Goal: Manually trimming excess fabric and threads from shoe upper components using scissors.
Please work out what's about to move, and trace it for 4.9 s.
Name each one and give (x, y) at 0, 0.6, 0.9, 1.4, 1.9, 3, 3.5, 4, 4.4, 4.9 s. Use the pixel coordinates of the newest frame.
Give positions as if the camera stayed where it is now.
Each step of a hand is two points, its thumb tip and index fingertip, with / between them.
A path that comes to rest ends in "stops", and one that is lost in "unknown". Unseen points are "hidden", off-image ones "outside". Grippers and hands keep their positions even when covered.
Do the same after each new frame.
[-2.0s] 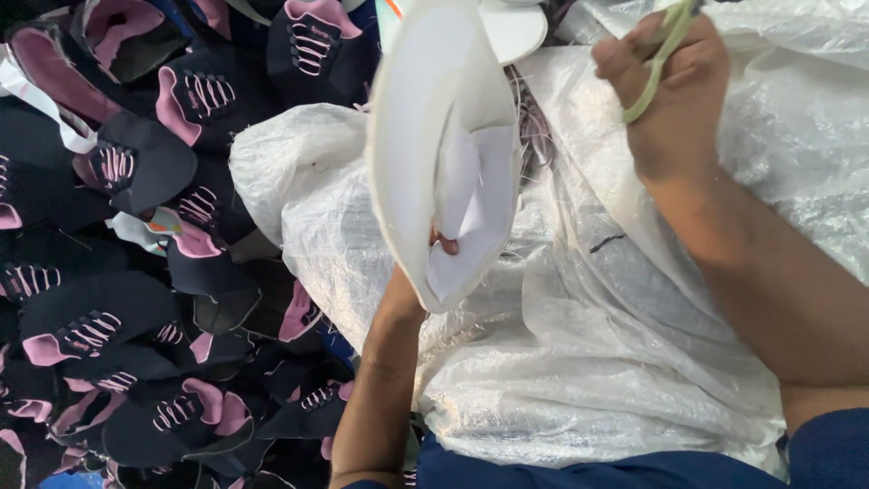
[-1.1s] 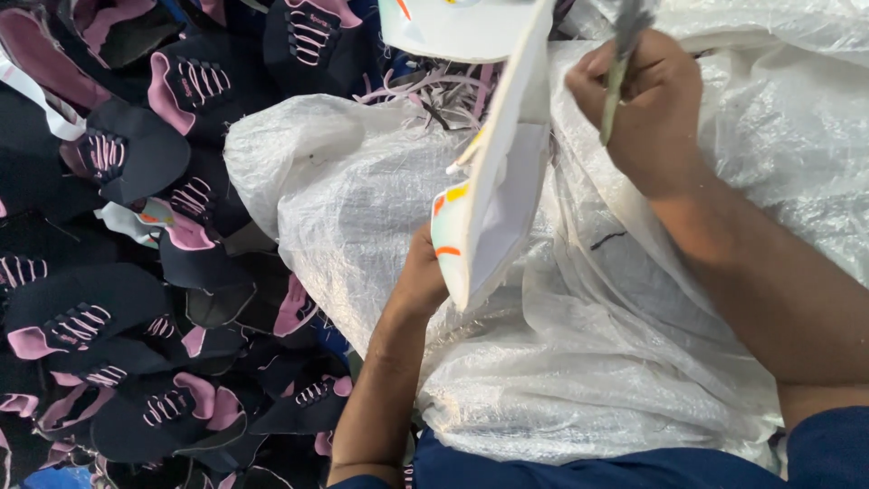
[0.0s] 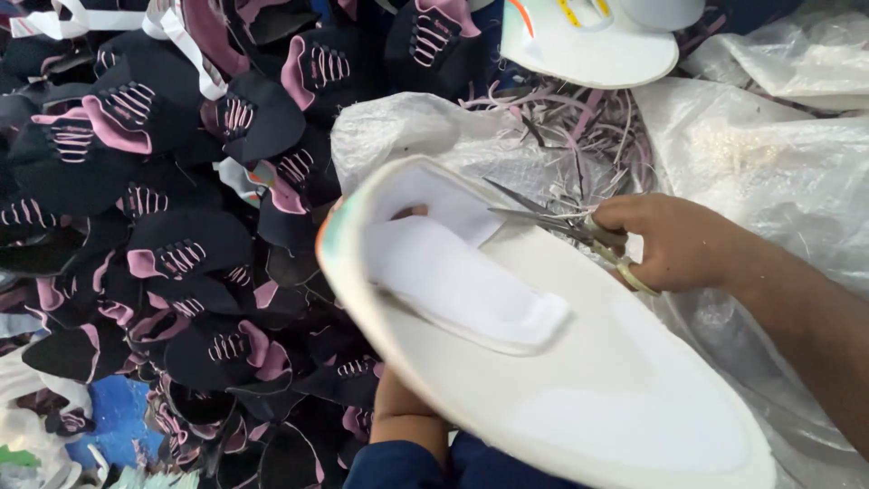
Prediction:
scissors with yellow-green handles: (576, 228) (592, 200) (585, 209) (580, 213) (587, 196) (628, 178) (698, 144) (625, 163) (706, 97) outside
white and mint shoe upper: (523, 333) (476, 309) (488, 325) (477, 329) (533, 326) (520, 321) (477, 94) (503, 89) (565, 147) (611, 253)
left hand: (413, 198)/(449, 185) (386, 215)/(404, 154) (431, 219)/(448, 190) (430, 200)/(446, 174) (431, 220)/(443, 199) (433, 169)/(443, 151) (438, 177)/(449, 162) (482, 182)/(468, 168) (469, 181)/(473, 167) (497, 183)/(504, 144)
right hand: (605, 284)/(605, 247) (596, 240)/(646, 218) (586, 257)/(631, 228) (586, 251)/(630, 243) (588, 231)/(639, 202) (604, 212)/(660, 210) (638, 170)/(671, 173) (633, 195)/(657, 182) (657, 147)/(684, 153) outside/(843, 101)

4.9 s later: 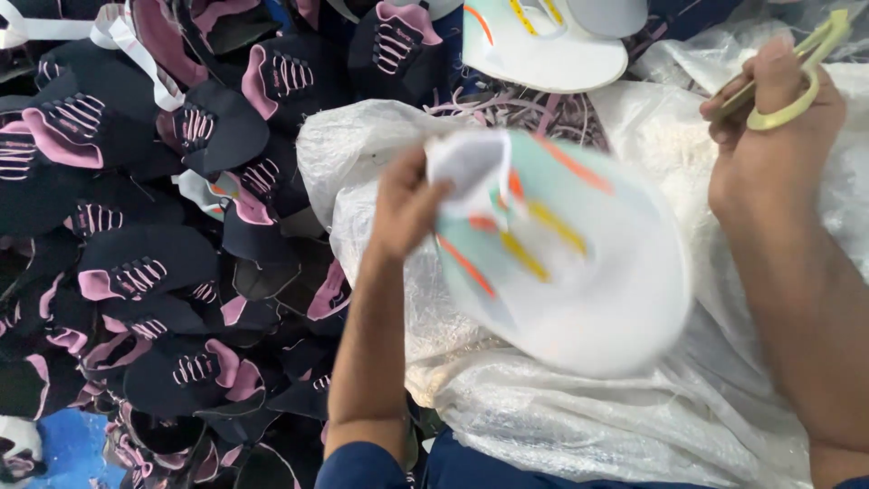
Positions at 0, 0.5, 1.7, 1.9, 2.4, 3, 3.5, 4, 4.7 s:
scissors with yellow-green handles: (801, 61) (757, 50) (571, 151) (570, 152) (615, 147) (605, 158) (607, 159) (564, 212) (574, 202)
left hand: (446, 183)/(451, 144) (473, 61)/(468, 69) (518, 243)/(511, 241) (535, 162)/(519, 172) (536, 177)/(524, 168) (521, 151)/(521, 161) (510, 170)/(508, 174) (492, 169)/(492, 175) (492, 171)/(492, 178)
right hand: (770, 58)/(751, 96) (714, 62)/(703, 90) (579, 199)/(601, 194) (578, 200)/(609, 194) (638, 194)/(672, 177) (640, 203)/(669, 181) (648, 199)/(661, 191) (601, 260)/(614, 213) (628, 226)/(638, 204)

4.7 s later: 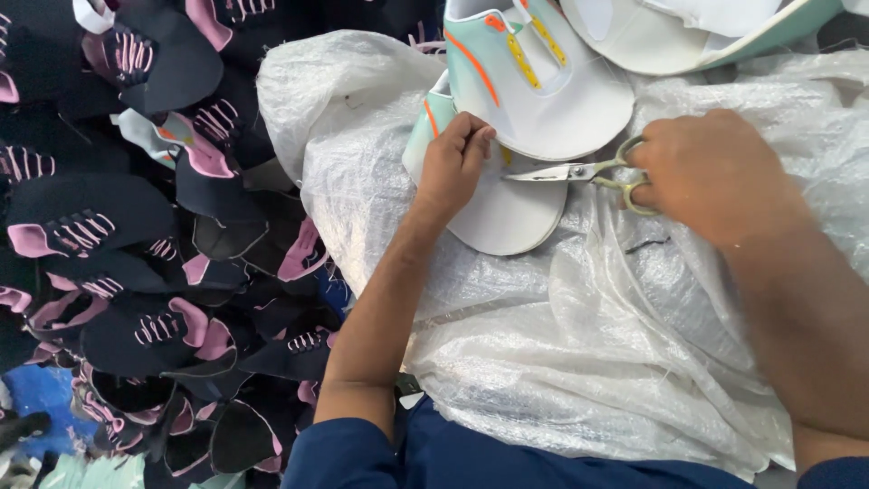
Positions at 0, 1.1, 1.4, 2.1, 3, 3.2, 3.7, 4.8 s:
scissors with yellow-green handles: (580, 171) (566, 175) (597, 148) (610, 64) (532, 198) (534, 171) (521, 178) (533, 190)
white and mint shoe upper: (496, 197) (496, 197) (496, 197) (445, 98) (337, 175) (326, 179) (336, 168) (373, 167)
left hand: (489, 131)/(487, 140) (481, 166)/(480, 160) (448, 139)/(434, 120) (429, 111)/(430, 120) (384, 177)/(384, 178) (385, 184)/(385, 184) (367, 196)/(367, 196) (350, 201)/(350, 198)
right hand: (638, 201)/(651, 176) (617, 215)/(623, 181) (627, 200)/(637, 189) (625, 132)/(661, 117) (538, 253)/(565, 242) (532, 221)/(553, 221) (543, 236)/(565, 191) (556, 217)/(592, 177)

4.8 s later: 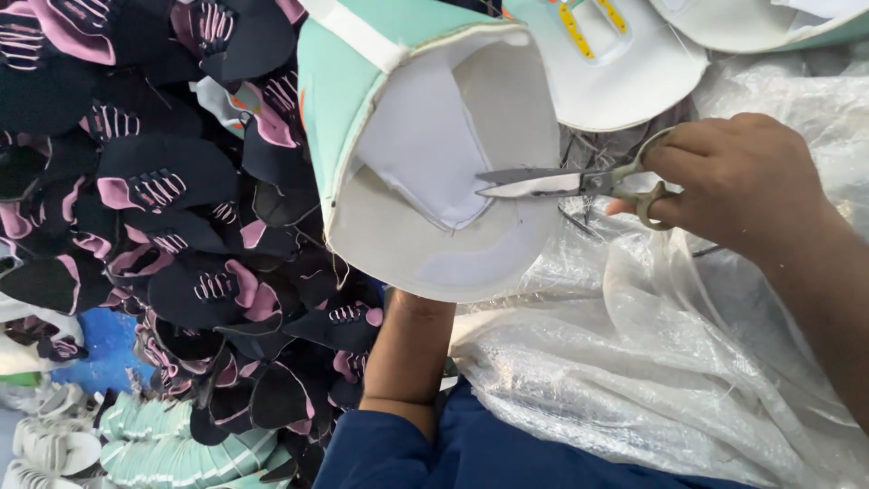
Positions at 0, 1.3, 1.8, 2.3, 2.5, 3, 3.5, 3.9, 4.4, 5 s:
scissors with yellow-green handles: (593, 182) (588, 192) (585, 202) (575, 196) (605, 161) (604, 172) (593, 169) (579, 189) (624, 164) (621, 143)
white and mint shoe upper: (428, 149) (433, 152) (459, 152) (385, 131) (318, 131) (369, 121) (430, 141) (445, 147) (402, 141) (364, 146)
left hand: (400, 182)/(400, 180) (402, 185)/(402, 181) (405, 188)/(404, 182) (410, 188)/(409, 181) (412, 190)/(411, 183) (415, 196)/(414, 187) (416, 195)/(415, 185) (421, 191)/(421, 181) (437, 192)/(435, 181) (427, 184)/(428, 172)
right hand: (616, 212)/(661, 172) (618, 220)/(667, 180) (650, 213)/(648, 182) (590, 215)/(625, 192) (647, 193)/(665, 179) (635, 196)/(670, 178) (637, 175)/(659, 148) (622, 193)/(641, 169) (632, 179)/(673, 163) (637, 177)/(692, 163)

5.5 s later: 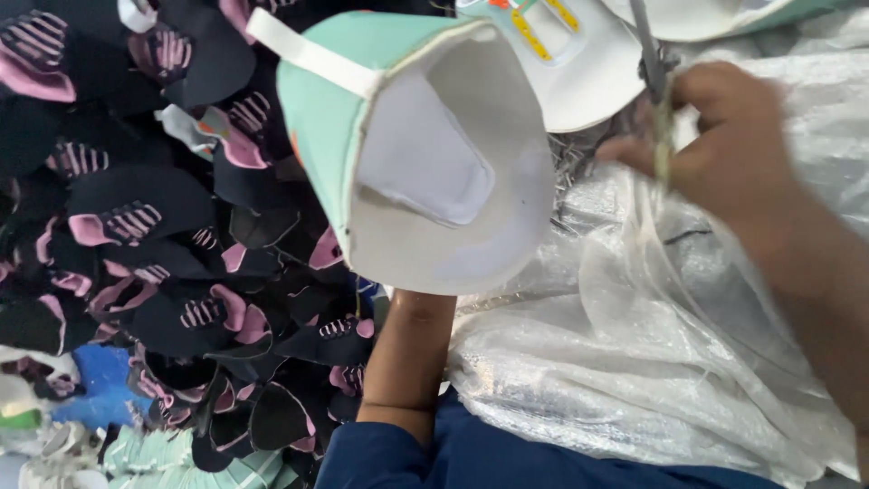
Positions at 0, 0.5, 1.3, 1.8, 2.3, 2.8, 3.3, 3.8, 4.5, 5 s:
scissors with yellow-green handles: (656, 79) (622, 75) (606, 91) (605, 105) (606, 106) (592, 112) (594, 135) (588, 186) (606, 130) (625, 122)
white and mint shoe upper: (418, 152) (426, 155) (432, 175) (433, 175) (451, 187) (451, 192) (436, 212) (477, 283) (394, 273) (585, 249)
left hand: (407, 195)/(410, 180) (414, 195)/(419, 179) (409, 192)/(416, 173) (398, 186)/(408, 166) (396, 187)/(407, 167) (412, 150)/(429, 126) (413, 144)/(435, 111) (459, 176)/(434, 116) (508, 176)/(498, 141) (506, 172)/(512, 146)
right hand: (609, 144)/(642, 117) (593, 129)/(627, 112) (610, 139)/(654, 137) (588, 194)/(648, 125) (602, 167)/(653, 144) (585, 180)/(636, 115) (599, 207)/(645, 164) (593, 254)/(616, 227) (587, 222)/(603, 170) (593, 181)/(596, 170)

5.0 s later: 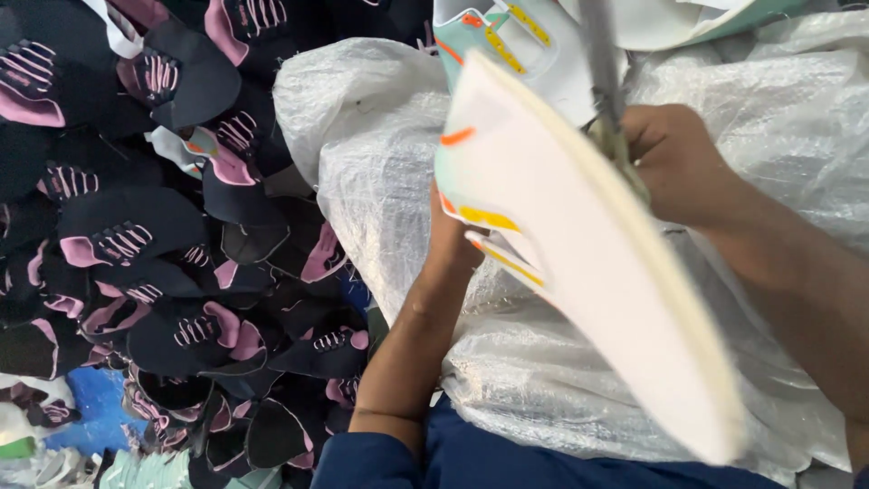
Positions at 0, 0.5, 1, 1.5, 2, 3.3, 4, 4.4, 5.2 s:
scissors with yellow-green handles: (610, 120) (554, 142) (551, 145) (570, 102) (536, 136) (536, 154) (579, 108) (587, 109) (614, 89)
white and mint shoe upper: (577, 244) (482, 260) (456, 232) (399, 184) (428, 206) (348, 181) (394, 157) (435, 151) (421, 145)
left hand: (497, 171)/(502, 147) (492, 171)/(506, 147) (436, 219)/(456, 201) (426, 232)/(452, 215) (417, 238)/(450, 223) (431, 205)/(499, 200) (425, 208)/(524, 213) (428, 211)/(502, 188) (439, 188)/(470, 217)
right hand: (581, 177)/(584, 167) (558, 198)/(555, 180) (559, 201)/(552, 181) (563, 172)/(565, 154) (543, 204)/(556, 195) (544, 214)/(595, 210) (563, 171)/(581, 163) (564, 169)/(586, 157) (592, 156)/(647, 147)

